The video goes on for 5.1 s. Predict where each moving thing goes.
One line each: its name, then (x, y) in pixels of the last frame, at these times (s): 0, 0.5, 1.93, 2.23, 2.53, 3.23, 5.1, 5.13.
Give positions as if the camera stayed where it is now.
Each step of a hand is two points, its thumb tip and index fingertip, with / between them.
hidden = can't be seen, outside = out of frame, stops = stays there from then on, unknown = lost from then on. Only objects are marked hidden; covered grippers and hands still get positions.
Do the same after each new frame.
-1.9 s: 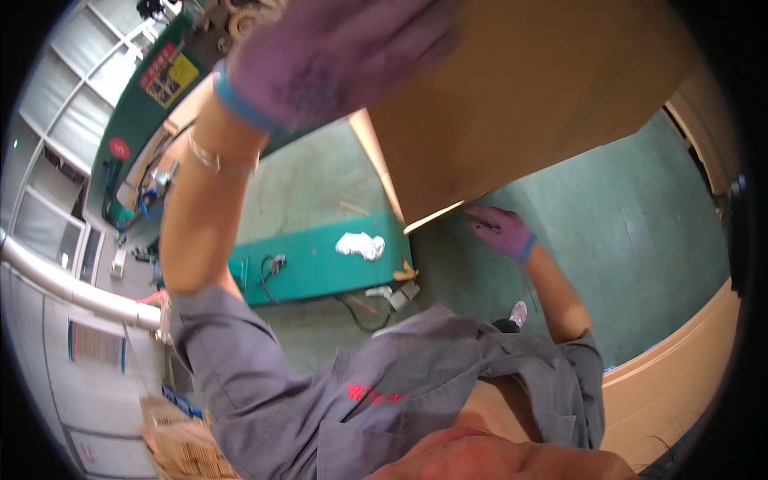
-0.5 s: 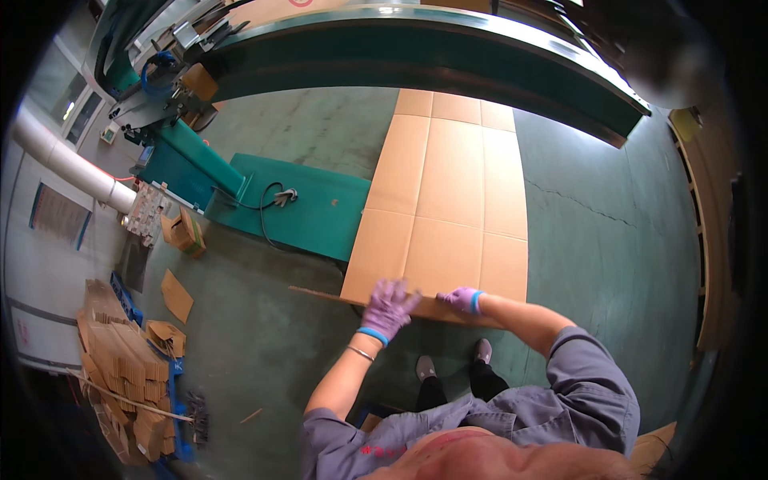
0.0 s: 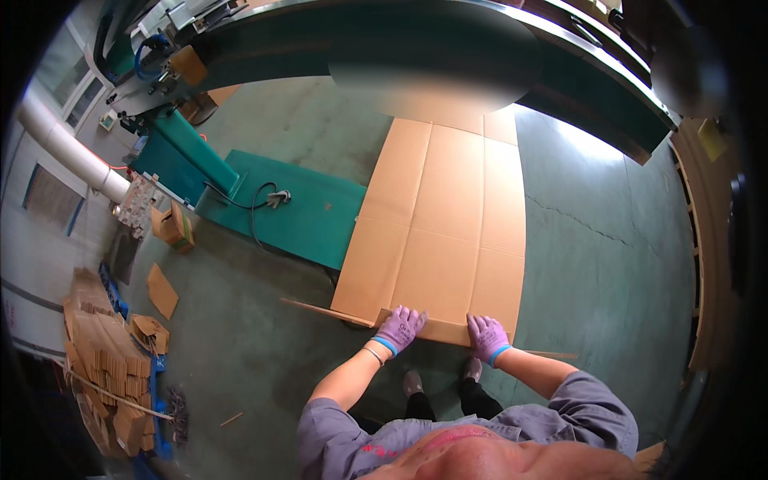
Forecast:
large brown cardboard box blank: (442, 246) (457, 252) (493, 186) (505, 187) (497, 183) (533, 181) (608, 206) (607, 206)
left hand: (411, 325)/(421, 312) (421, 333)/(431, 308) (498, 90)/(502, 24) (495, 89)/(500, 18) (499, 88)/(503, 22) (459, 80)/(462, 14) (312, 83)/(312, 47) (312, 83)/(312, 48)
right hand: (465, 349)/(468, 317) (478, 357)/(470, 321) (692, 275)/(689, 263) (670, 278)/(669, 267) (675, 282)/(672, 270) (674, 269)/(669, 251) (662, 108)/(656, 105) (662, 108)/(656, 105)

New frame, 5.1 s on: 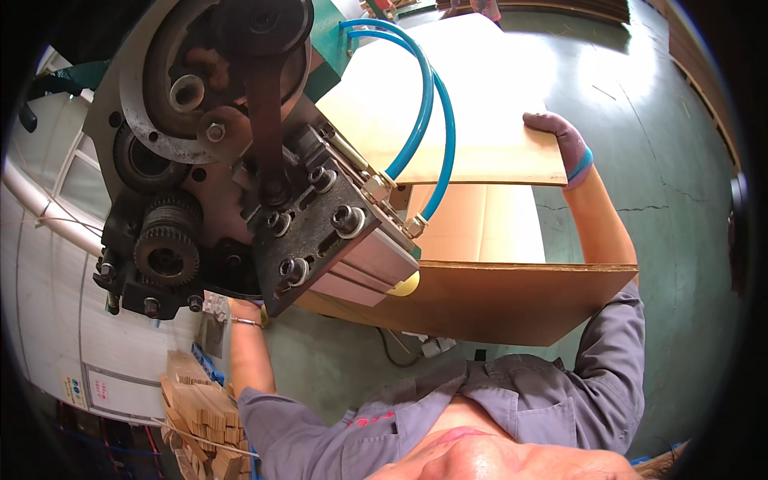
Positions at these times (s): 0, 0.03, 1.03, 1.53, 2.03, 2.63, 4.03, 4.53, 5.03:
large brown cardboard box blank: (462, 276) (462, 276) (468, 261) (463, 263) (451, 276) (403, 265) (376, 247) (365, 275) (377, 277)
left hand: (264, 259)/(256, 240) (264, 260)/(256, 240) (273, 256)/(267, 237) (270, 265)/(265, 246) (274, 259)/(269, 241) (290, 242)/(282, 220) (297, 237)/(280, 214) (278, 236)/(269, 218) (272, 235)/(267, 224)
right hand: (533, 115)/(521, 120) (533, 115)/(521, 119) (549, 122)/(538, 123) (556, 130)/(547, 129) (617, 138)/(606, 133) (635, 120)/(626, 113) (662, 140)/(651, 126) (661, 199)/(677, 168) (482, 257)/(510, 219)

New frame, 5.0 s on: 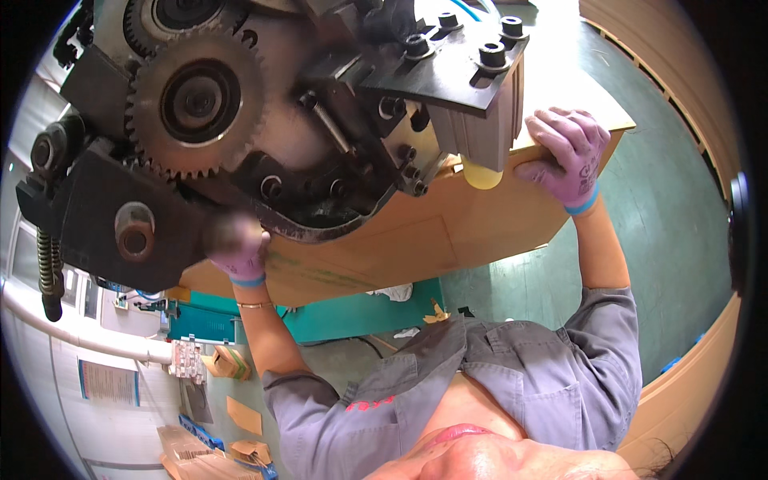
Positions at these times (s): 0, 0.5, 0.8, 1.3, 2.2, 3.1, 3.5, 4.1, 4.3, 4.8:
large brown cardboard box blank: (414, 228) (410, 226) (406, 224) (409, 225) (362, 239) (419, 218) (397, 236) (411, 226) stops
left hand: (260, 228)/(248, 222) (260, 220)/(244, 217) (259, 223)/(244, 215) (256, 219)/(243, 217) (281, 210)/(263, 204) (250, 223)/(240, 222) (243, 221)/(238, 210) (251, 215)/(244, 227) (252, 220)/(243, 228) (251, 220)/(242, 219)

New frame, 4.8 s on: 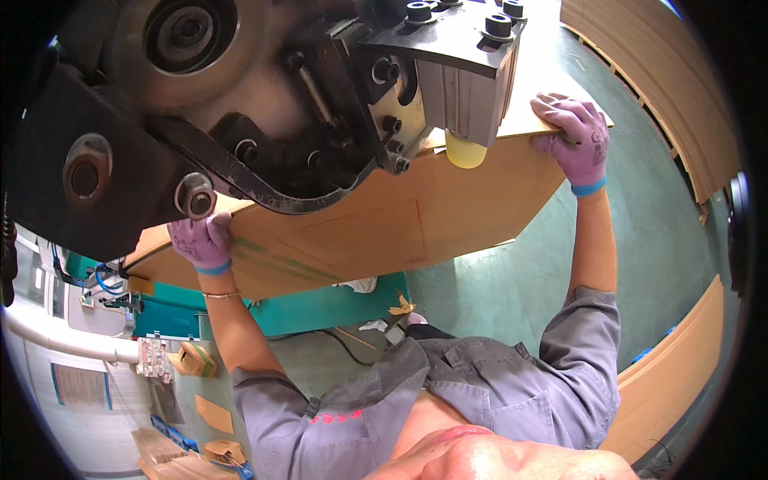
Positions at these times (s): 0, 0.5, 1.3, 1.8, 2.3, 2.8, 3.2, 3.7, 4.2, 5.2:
large brown cardboard box blank: (384, 214) (386, 215) (407, 209) (408, 206) (432, 194) (458, 176) (445, 185) (418, 202) (406, 214) (406, 205)
left hand: (216, 208)/(207, 207) (215, 204)/(206, 195) (206, 206)/(202, 206) (227, 199)/(209, 178) (236, 197)/(221, 176) (233, 193)/(216, 173) (233, 212)/(204, 193) (244, 209)/(215, 188) (253, 201)/(226, 179) (249, 187)/(231, 166)
right hand: (532, 141)/(537, 110) (532, 136)/(535, 107) (536, 134)/(546, 115) (566, 132)/(567, 96) (578, 128)/(576, 101) (571, 140)/(577, 110) (537, 166)/(545, 117) (498, 173)/(513, 116) (493, 163)/(511, 119) (507, 142)/(517, 112)

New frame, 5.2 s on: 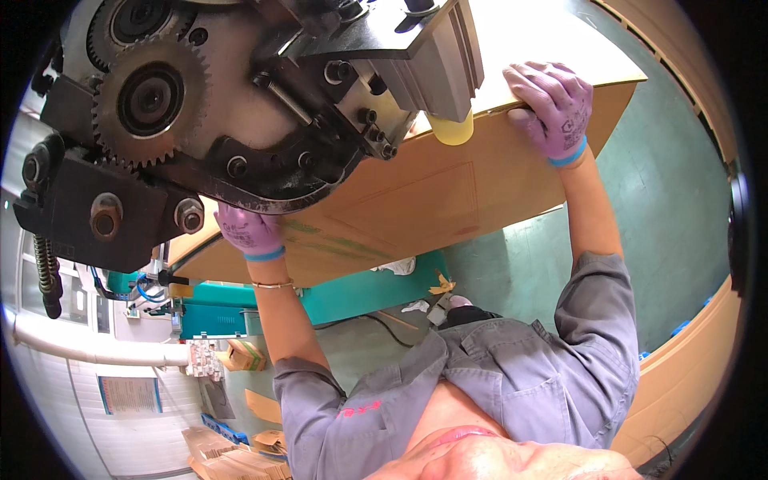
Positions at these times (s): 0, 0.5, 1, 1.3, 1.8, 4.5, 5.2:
large brown cardboard box blank: (414, 186) (423, 177) (425, 185) (407, 175) (396, 174) (411, 169) (411, 169)
left hand: (266, 188)/(248, 171) (261, 234)/(228, 199) (254, 236)/(238, 223) (271, 217)/(240, 192) (136, 243)/(77, 253) (93, 262)/(55, 237) (77, 293)/(54, 257)
right hand: (507, 110)/(512, 78) (532, 101)/(532, 74) (548, 92)/(545, 69) (554, 88)/(548, 65) (554, 89)/(546, 63) unknown

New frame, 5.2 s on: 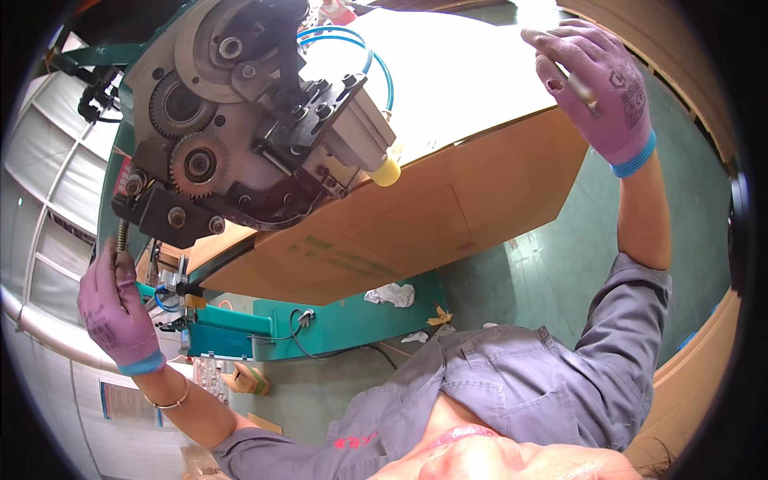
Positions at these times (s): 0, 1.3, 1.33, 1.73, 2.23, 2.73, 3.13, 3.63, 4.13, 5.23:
yellow and black handled pliers: hidden hidden hidden hidden hidden hidden hidden hidden (55, 169) (492, 239)
left hand: (124, 269)/(109, 242) (118, 277)/(101, 259) (118, 275)/(100, 260) (138, 255)/(118, 238) (161, 266)/(88, 239) (154, 267)/(106, 240) (84, 187)/(77, 172) (90, 74)/(100, 64) (70, 164)/(77, 168) (473, 276)/(450, 229)
right hand: (552, 64)/(529, 32) (478, 135)/(469, 112) (479, 135)/(469, 112) (494, 136)/(472, 110) (477, 154)/(455, 127) (530, 155)/(510, 125) (582, 161)/(567, 129) (619, 182)/(612, 152) (462, 267)/(457, 249) (458, 283)/(448, 239)

